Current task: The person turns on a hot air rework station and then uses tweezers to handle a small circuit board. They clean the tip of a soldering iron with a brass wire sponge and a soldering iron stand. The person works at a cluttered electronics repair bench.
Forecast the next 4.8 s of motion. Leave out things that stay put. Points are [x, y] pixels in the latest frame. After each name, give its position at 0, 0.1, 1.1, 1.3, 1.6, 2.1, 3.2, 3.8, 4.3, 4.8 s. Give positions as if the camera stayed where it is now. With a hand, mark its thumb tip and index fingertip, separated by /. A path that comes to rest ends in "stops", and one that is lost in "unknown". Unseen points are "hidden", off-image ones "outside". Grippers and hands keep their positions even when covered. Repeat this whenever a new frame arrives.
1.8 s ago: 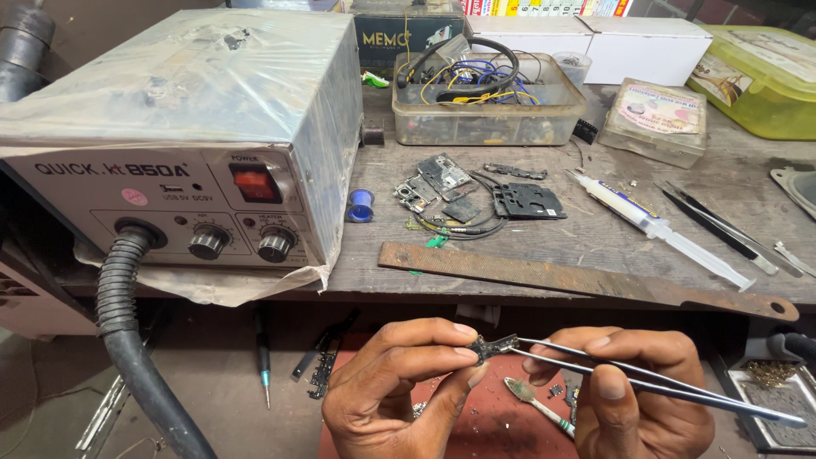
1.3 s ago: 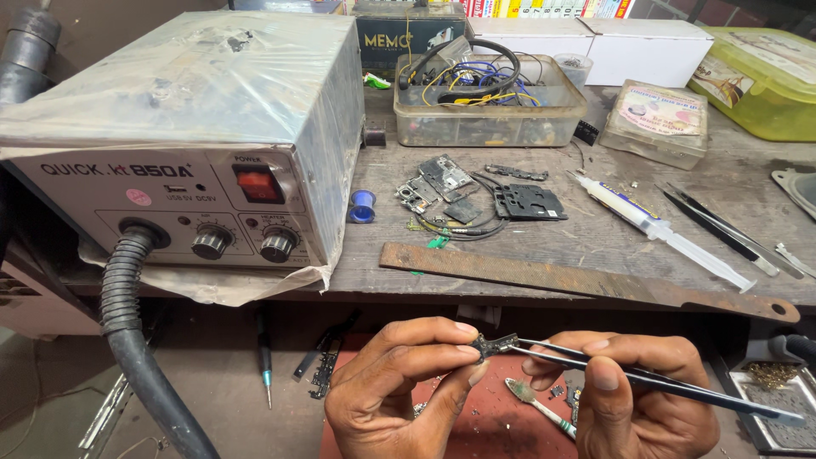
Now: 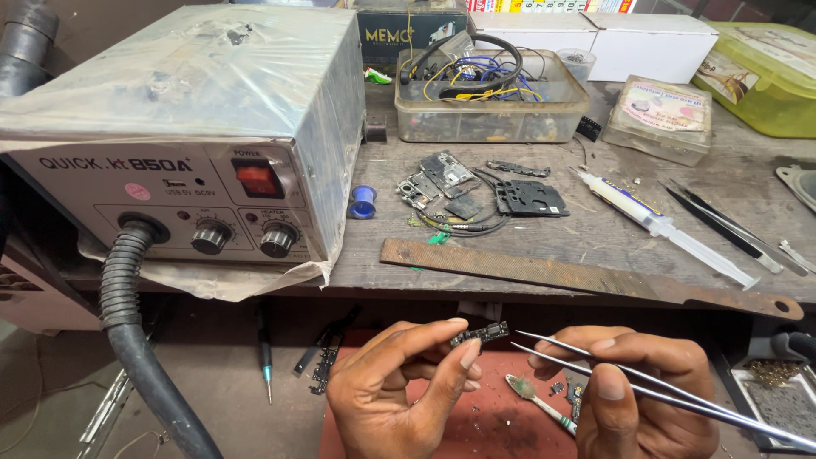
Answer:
small black circuit board: [482, 334] [483, 334] [496, 366] [499, 384] [488, 404] [497, 432] outside outside outside outside
long silver tweezers: [657, 389] [657, 390] [606, 411] [600, 415] [542, 427] [553, 449] outside outside outside outside
left hand: [470, 346]/[460, 320] [471, 346]/[462, 318] [497, 387]/[484, 347] [501, 404]/[489, 365] [494, 424]/[477, 388] [496, 451]/[485, 414] outside outside outside outside
right hand: [607, 364]/[610, 350] [600, 357]/[609, 349] [563, 402]/[571, 382] [557, 407]/[565, 392] [540, 422]/[547, 417] [548, 452]/[555, 423] outside outside outside outside

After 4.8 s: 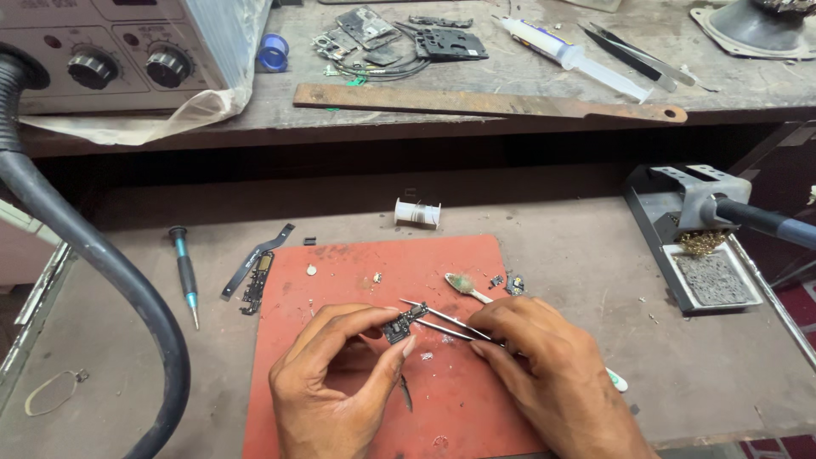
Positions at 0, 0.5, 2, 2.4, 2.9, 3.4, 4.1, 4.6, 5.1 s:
small black circuit board: [402, 325] [406, 327] [403, 323] [412, 324] [427, 326] [337, 328] stops
white solder wire spool: [417, 213] [417, 213] [417, 213] [421, 221] [435, 208] [429, 214] [457, 269] [457, 267] [463, 285]
left hand: [406, 346]/[394, 312] [408, 346]/[394, 317] [403, 344]/[394, 312] [407, 347]/[406, 311] [424, 348]/[423, 304] [409, 326]/[389, 277] [466, 281]/[454, 242] [467, 272]/[470, 262] [454, 272]/[482, 271]
right hand: [481, 351]/[479, 323] [476, 344]/[474, 316] [445, 255]/[424, 214] [443, 253]/[437, 239] [461, 258]/[452, 243] [449, 243]/[437, 233] [498, 292]/[484, 251] [519, 281]/[499, 258] [545, 267]/[531, 258]

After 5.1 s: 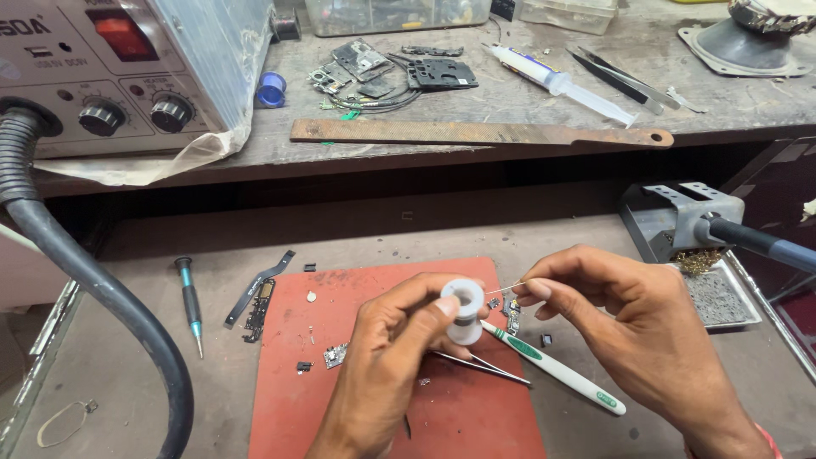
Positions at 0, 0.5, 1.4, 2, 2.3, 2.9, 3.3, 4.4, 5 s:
white solder wire spool: [463, 310] [477, 310] [464, 286] [480, 293] [494, 292] [495, 287] [501, 283] [532, 272] [539, 259]
left hand: [452, 299]/[480, 297] [505, 332]/[500, 312] [483, 302]/[485, 284] [496, 309]/[486, 255] [510, 320]/[512, 257] [488, 313]/[513, 254] [498, 305]/[521, 245] [544, 292]/[547, 248] [551, 273]/[547, 241]
right hand: [544, 291]/[529, 281] [546, 283]/[533, 276] [560, 277]/[551, 277] [572, 286]/[566, 270] [568, 284]/[562, 268] [575, 307]/[573, 287] [585, 303]/[591, 287] [578, 278]/[577, 268] [594, 277]/[610, 230]

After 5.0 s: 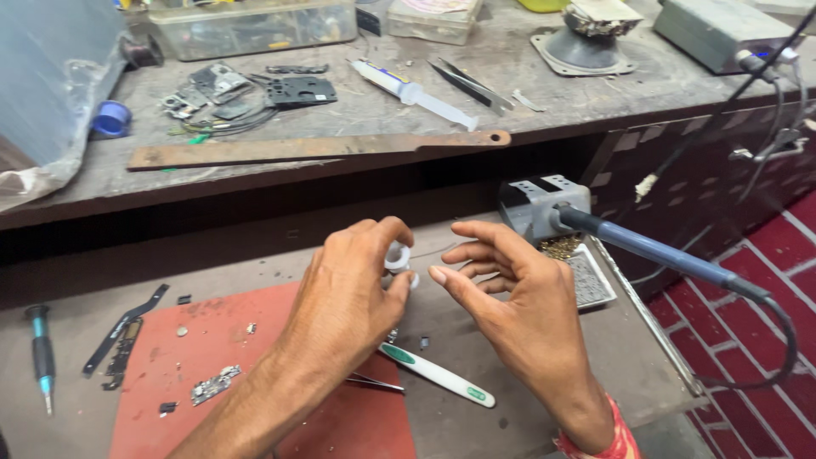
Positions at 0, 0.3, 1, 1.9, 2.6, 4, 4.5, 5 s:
blue-grey soldering iron: [655, 251] [655, 251] [655, 251] [655, 251] [655, 251] [790, 279] [703, 276] [707, 278]
left hand: [409, 276]/[403, 246] [410, 268]/[410, 234] [408, 258]/[416, 230] [400, 251]/[417, 228] [472, 283]/[475, 201] [532, 276]/[542, 228] [514, 260]/[545, 217] [505, 252]/[539, 217]
right hand: [440, 275]/[455, 229] [450, 268]/[465, 225] [464, 265]/[476, 227] [461, 273]/[470, 232] [517, 271]/[509, 265] [768, 264]/[735, 261] [643, 257]/[633, 246] [654, 257]/[634, 252]

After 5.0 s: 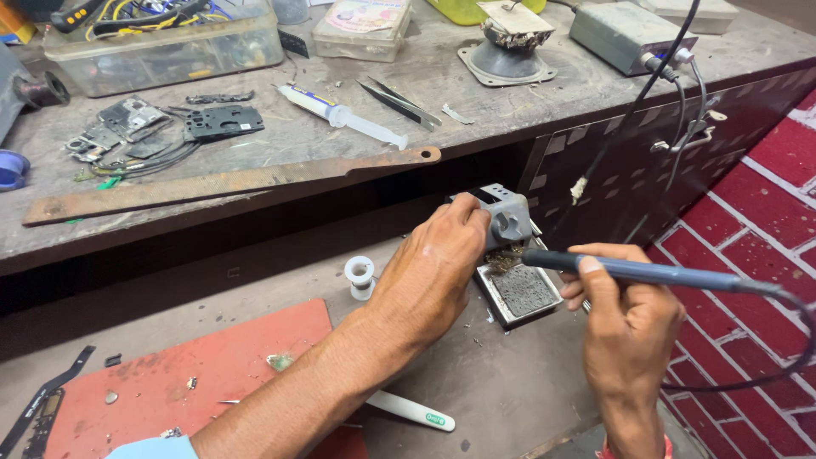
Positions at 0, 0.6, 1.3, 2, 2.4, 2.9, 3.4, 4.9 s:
blue-grey soldering iron: [644, 272] [646, 267] [677, 254] [687, 246] [659, 247] [643, 234] [646, 239] [662, 260]
right hand: [593, 257]/[575, 253] [600, 252]/[579, 254] [628, 238]/[607, 248] [676, 234]/[627, 272] [672, 228]/[617, 270] [612, 224]/[583, 252] [616, 225]/[583, 245] [616, 241]/[606, 250]

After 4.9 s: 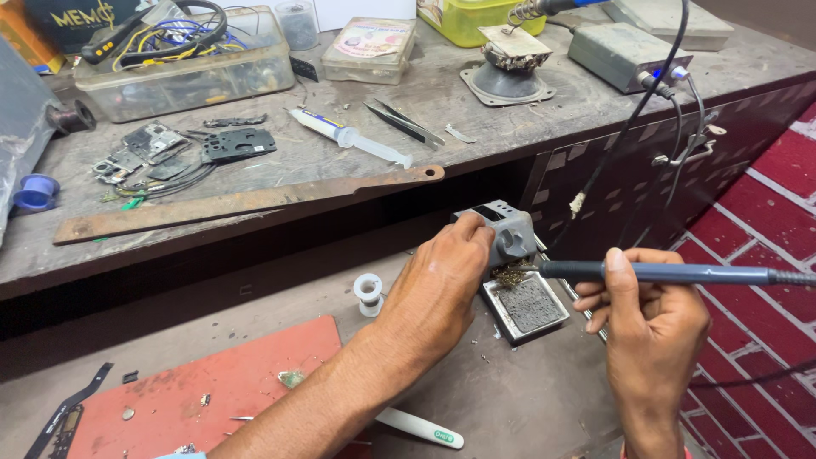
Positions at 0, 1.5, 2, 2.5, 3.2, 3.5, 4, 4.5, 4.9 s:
blue-grey soldering iron: [663, 273] [665, 286] [655, 291] [657, 290] [678, 310] [669, 308] stops
left hand: [464, 274]/[491, 246] [495, 270]/[501, 230] [494, 267]/[497, 230] [500, 269]/[500, 229] [494, 266]/[495, 228] [489, 263]/[495, 228] [487, 258]/[494, 230] stops
right hand: [617, 254]/[608, 264] [602, 260]/[601, 274] [595, 267]/[594, 281] [598, 266]/[600, 281] [629, 284]/[625, 298] [619, 284]/[616, 299] [618, 282]/[615, 295] [609, 279]/[610, 294] [609, 279]/[608, 295]

